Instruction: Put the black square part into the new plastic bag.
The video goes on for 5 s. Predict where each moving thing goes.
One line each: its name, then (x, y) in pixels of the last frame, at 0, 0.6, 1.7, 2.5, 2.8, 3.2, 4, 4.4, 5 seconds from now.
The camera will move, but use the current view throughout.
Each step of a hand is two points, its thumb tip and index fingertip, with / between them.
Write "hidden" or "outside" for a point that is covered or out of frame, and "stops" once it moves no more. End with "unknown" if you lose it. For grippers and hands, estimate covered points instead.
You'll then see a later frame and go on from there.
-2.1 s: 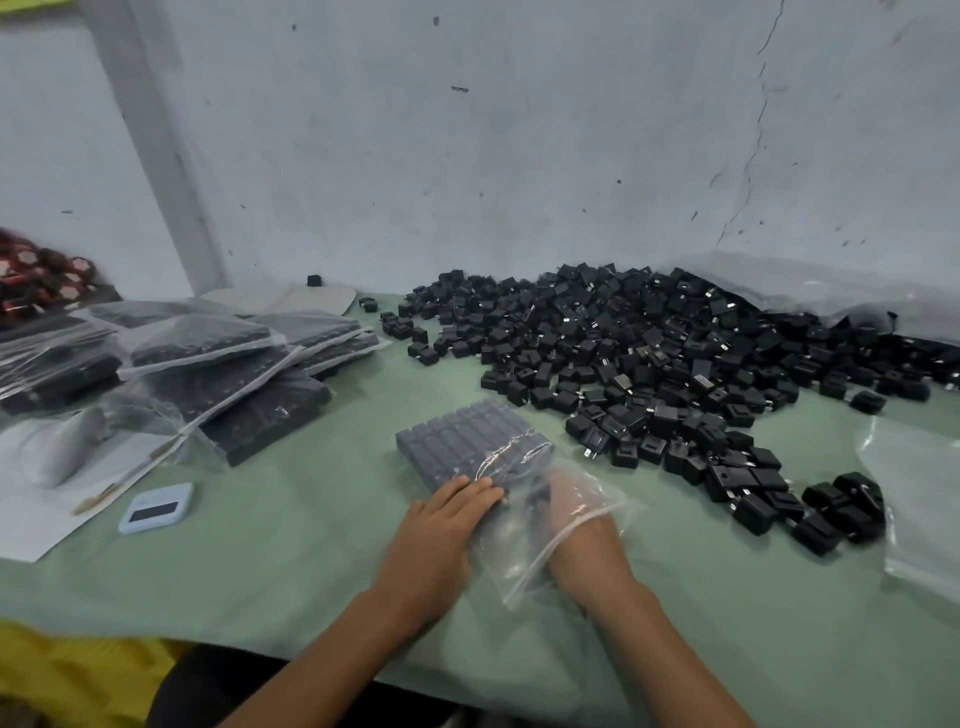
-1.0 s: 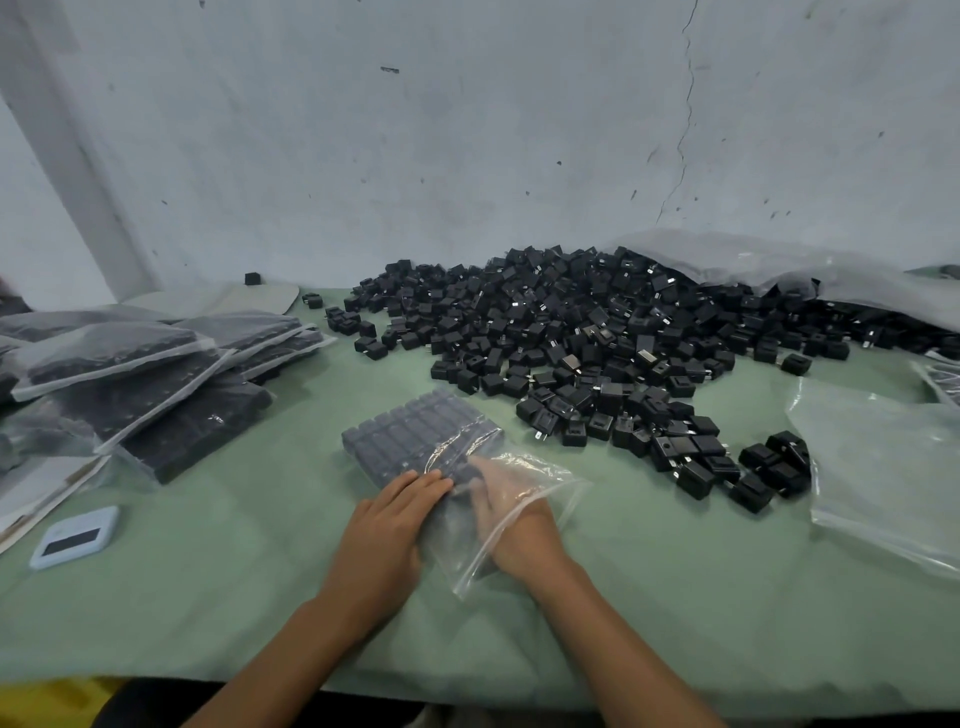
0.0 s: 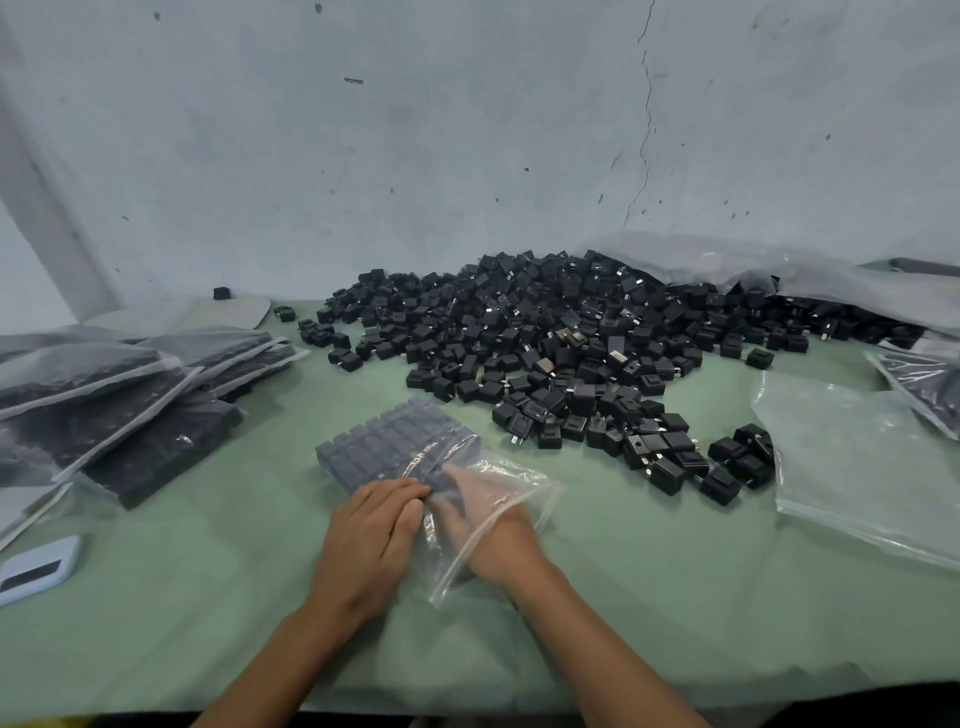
black square plug adapter: (666, 476) (666, 476) (666, 476) (666, 476) (666, 476) (666, 476) (580, 527) (486, 525) (468, 485)
left hand: (411, 499)/(428, 495) (412, 510)/(427, 492) (414, 517)/(426, 492) (423, 489)/(433, 489) (438, 498)/(443, 469) stops
right hand: (432, 495)/(439, 467) (433, 497)/(442, 466) (432, 504)/(449, 472) (429, 510)/(446, 452) (428, 513)/(448, 454) (594, 496)/(588, 485) (579, 525)/(561, 509) (476, 532)/(465, 519) (463, 484)/(456, 479)

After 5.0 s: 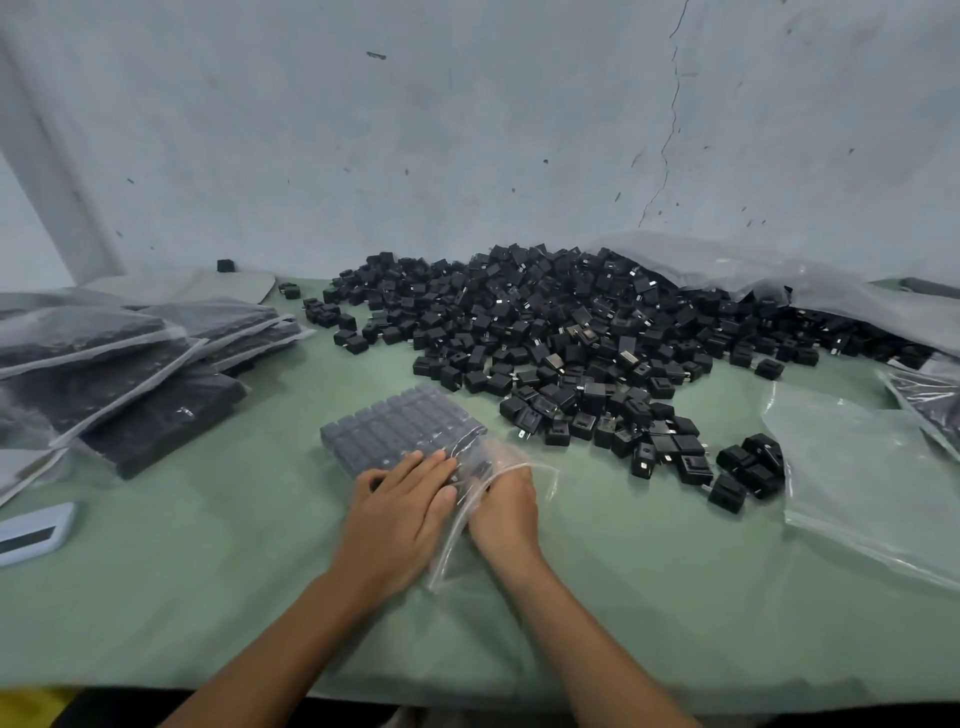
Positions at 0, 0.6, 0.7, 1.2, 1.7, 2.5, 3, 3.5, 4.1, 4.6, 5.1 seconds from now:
black square plug adapter: (642, 461) (642, 461) (642, 461) (642, 461) (642, 461) (642, 461) (642, 463) (640, 460) (632, 461) (532, 536) (499, 487)
left hand: (446, 487)/(452, 465) (446, 489)/(450, 467) (445, 490)/(449, 469) (449, 489)/(452, 469) (459, 475)/(464, 451) (462, 469)/(473, 448) stops
right hand: (471, 476)/(464, 470) (468, 465)/(470, 460) (467, 465)/(464, 461) (461, 478)/(460, 473) (467, 465)/(469, 452) (471, 490)/(460, 492) (636, 475)/(634, 434) (625, 478)/(631, 447) (637, 470)/(623, 454) (528, 543)/(517, 507) (498, 483)/(491, 486)

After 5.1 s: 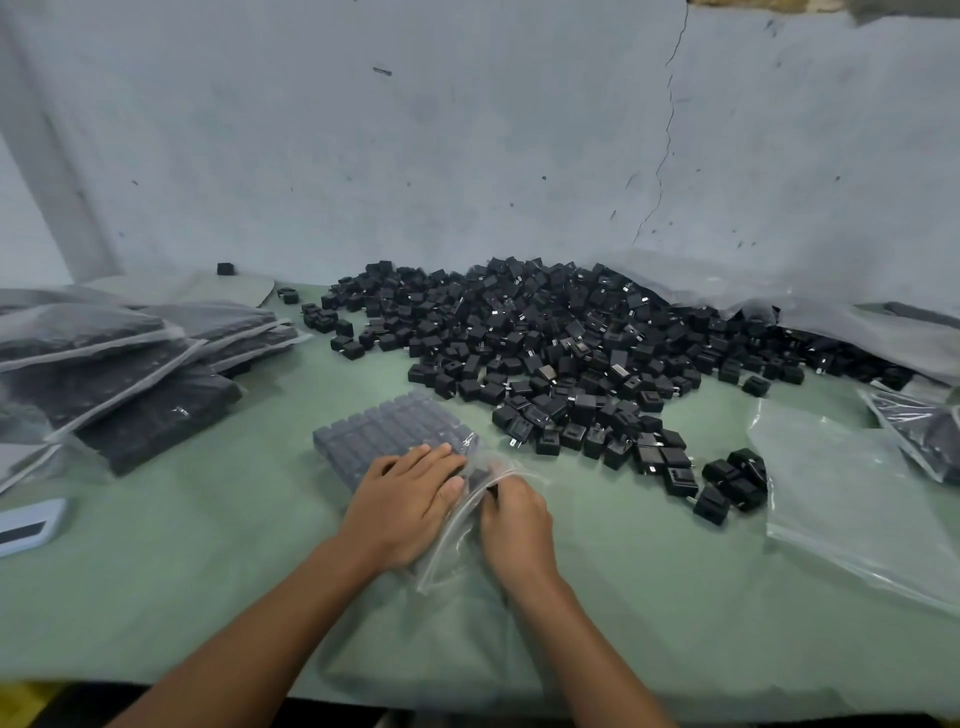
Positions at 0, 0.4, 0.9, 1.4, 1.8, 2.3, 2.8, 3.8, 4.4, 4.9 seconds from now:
clear zip bag partly filled with black parts: (425, 477) (424, 474) (423, 476) (422, 477) (409, 474) stops
black square plug adapter: (489, 492) (472, 468) (470, 472) hidden hidden hidden hidden hidden hidden hidden
black square plug adapter: (711, 506) (711, 506) (711, 506) (711, 506) (711, 506) (711, 506) (705, 505) (495, 528) (497, 501) (494, 466)
left hand: (454, 476)/(462, 451) (453, 478)/(459, 453) (455, 480)/(463, 452) (463, 452)/(470, 450) (454, 456)/(460, 436) stops
right hand: (488, 488)/(480, 492) (490, 482)/(479, 477) (467, 484)/(473, 485) (471, 493)/(478, 472) (455, 494)/(459, 494) (650, 513)/(637, 498) (706, 529)/(710, 490) (469, 545)/(477, 511) (481, 511)/(499, 489) (485, 477)/(485, 462)

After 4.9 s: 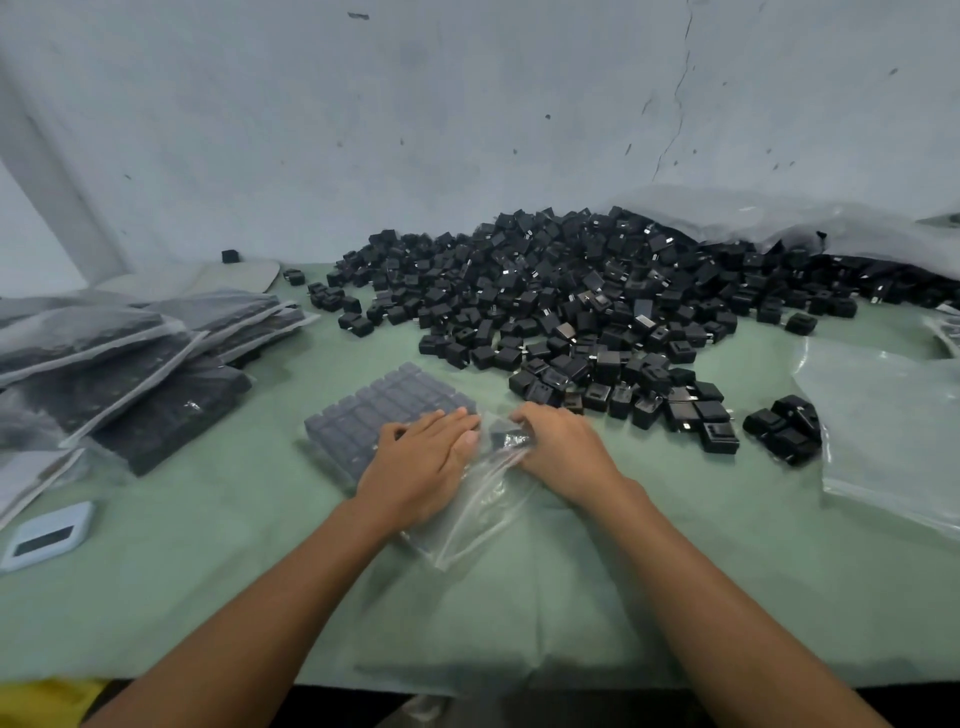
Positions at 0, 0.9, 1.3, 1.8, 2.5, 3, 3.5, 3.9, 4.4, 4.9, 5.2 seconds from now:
black square plug adapter: (513, 437) (496, 430) (493, 426) hidden hidden hidden hidden hidden hidden hidden hidden
black square plug adapter: (570, 401) (570, 401) (570, 401) (570, 401) (559, 407) (579, 426) (579, 477) (506, 508) (492, 490) (448, 491) (418, 512)
left hand: (468, 430)/(477, 410) (474, 433)/(479, 413) (476, 437)/(480, 412) (479, 444)/(492, 416) (487, 429)/(488, 404) (479, 427)/(483, 405) (477, 538)/(449, 527) (464, 508)/(449, 517) (454, 513)/(447, 513) (453, 514)/(456, 517) (457, 519)/(456, 526)
right hand: (505, 449)/(503, 433) (521, 441)/(518, 437) (518, 435)/(503, 416) (518, 427)/(524, 435) (548, 416)/(569, 377) (565, 431)/(572, 416) (549, 493)/(567, 464) (483, 527)/(494, 492) (468, 508)/(473, 495) (438, 514)/(424, 486) (444, 531)/(420, 514)

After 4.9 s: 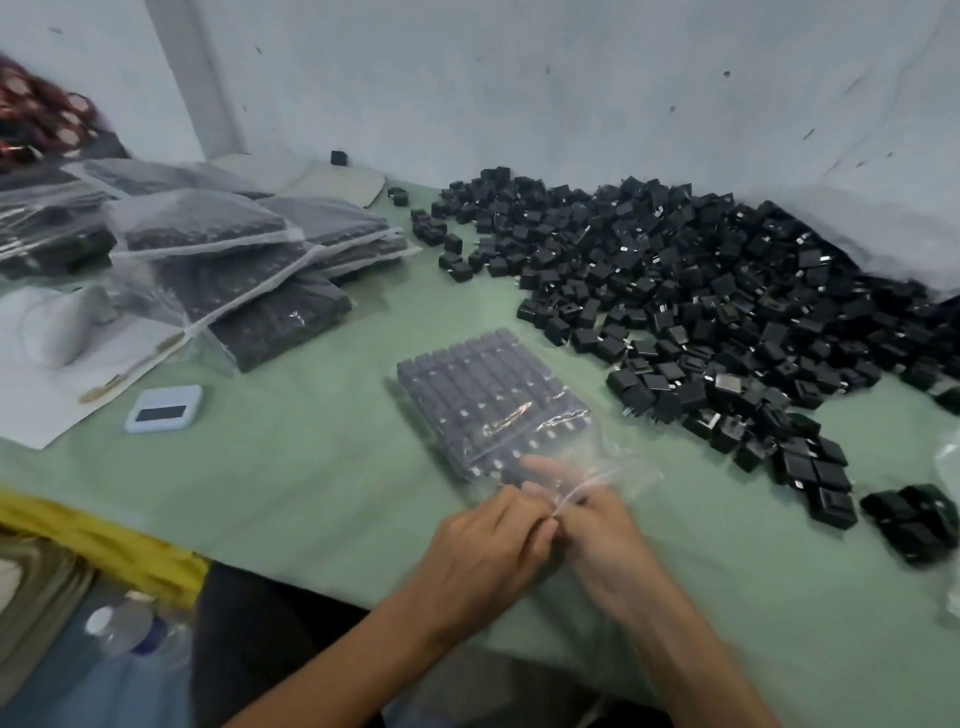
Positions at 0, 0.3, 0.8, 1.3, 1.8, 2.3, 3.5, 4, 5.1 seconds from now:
clear zip bag partly filled with black parts: (513, 425) (515, 429) (511, 427) (517, 419) (536, 379) stops
black square plug adapter: (537, 483) (500, 492) (495, 488) (508, 473) (530, 429) (513, 427) (512, 434) (513, 433) hidden
black square plug adapter: hidden hidden hidden hidden hidden hidden (614, 467) (537, 423) (534, 426)
left hand: (547, 517)/(545, 517) (550, 523)/(542, 524) (541, 525)/(534, 529) (460, 460)/(473, 438) (495, 407)/(500, 402) (509, 410)/(503, 398) (508, 404)/(505, 394) (503, 400)/(505, 396) (537, 402)/(520, 376)
right hand: (522, 502)/(513, 471) (521, 518)/(501, 494) (502, 508)/(517, 525) (538, 510)/(524, 499) (550, 446)/(545, 438) (542, 457)/(527, 458) (623, 460)/(604, 451) (535, 441)/(523, 412) (547, 432)/(549, 397)

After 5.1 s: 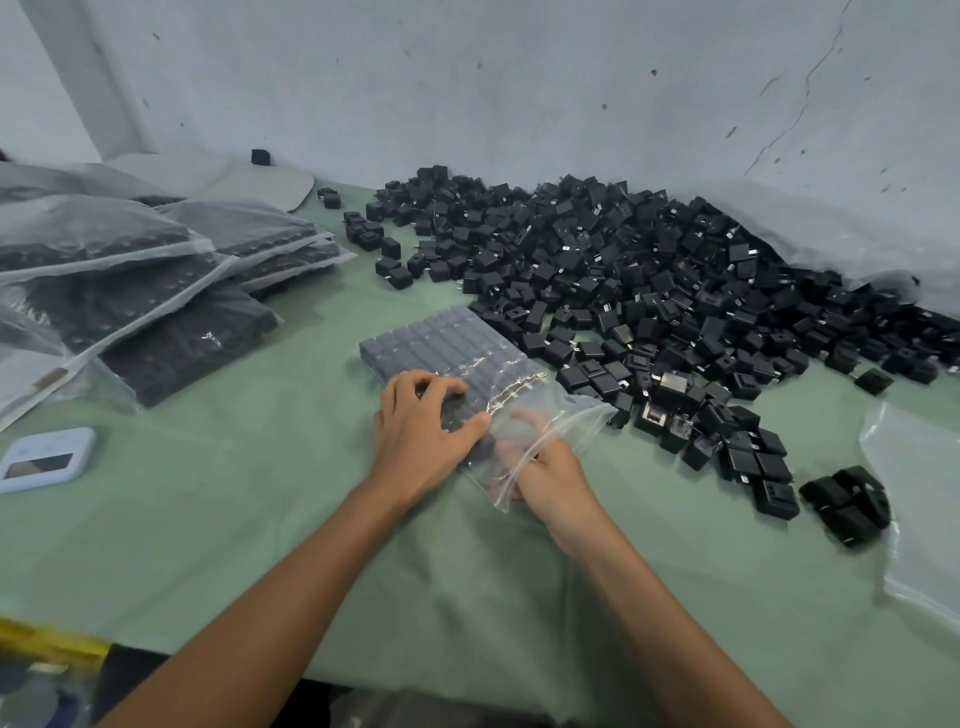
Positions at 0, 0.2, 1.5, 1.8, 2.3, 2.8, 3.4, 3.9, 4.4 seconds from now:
black square plug adapter: (651, 419) (651, 419) (664, 424) (688, 411) (578, 496) (559, 482) (503, 433) (489, 431) (504, 430)
left hand: (485, 416)/(466, 389) (485, 417)/(467, 388) (481, 415)/(470, 392) (480, 415)/(469, 391) (483, 413)/(472, 392) (482, 414)/(470, 394) (480, 413)/(471, 393) (478, 412)/(472, 396) (495, 428)/(501, 424)
right hand: (497, 448)/(497, 411) (499, 447)/(499, 413) (652, 437)/(661, 405) (712, 402)/(676, 386) (587, 491)/(572, 468) (552, 493)/(544, 468) (506, 448)/(499, 430) (506, 430)/(491, 419) (512, 451)/(498, 428)

